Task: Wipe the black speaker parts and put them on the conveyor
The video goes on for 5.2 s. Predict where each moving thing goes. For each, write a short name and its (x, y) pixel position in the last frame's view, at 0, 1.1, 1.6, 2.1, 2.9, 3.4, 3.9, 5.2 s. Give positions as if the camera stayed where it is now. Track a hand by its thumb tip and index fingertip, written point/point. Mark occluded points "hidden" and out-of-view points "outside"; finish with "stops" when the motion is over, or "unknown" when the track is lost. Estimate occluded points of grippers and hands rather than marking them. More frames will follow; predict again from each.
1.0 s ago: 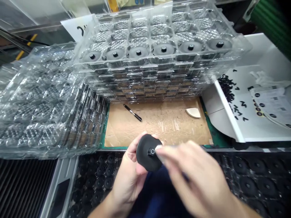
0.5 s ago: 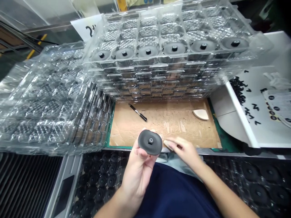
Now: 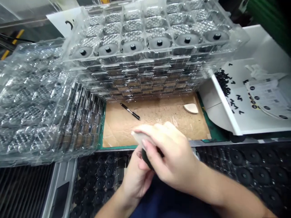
black round speaker part: (148, 157) (155, 161) (149, 156) (144, 152) (131, 151) (143, 158) (142, 169) (144, 143)
white wedge sponge: (140, 139) (161, 145) (154, 154) (117, 178) (131, 170) (145, 146) (165, 145) (169, 134)
left hand: (149, 157)/(149, 138) (146, 163)/(156, 144) unknown
right hand: (147, 153)/(134, 146) (173, 152)/(158, 143) (159, 159)/(141, 160) (141, 180)/(121, 182) (127, 169)/(117, 167) (161, 152)/(146, 147) (166, 142)/(161, 138) (169, 133)/(165, 128)

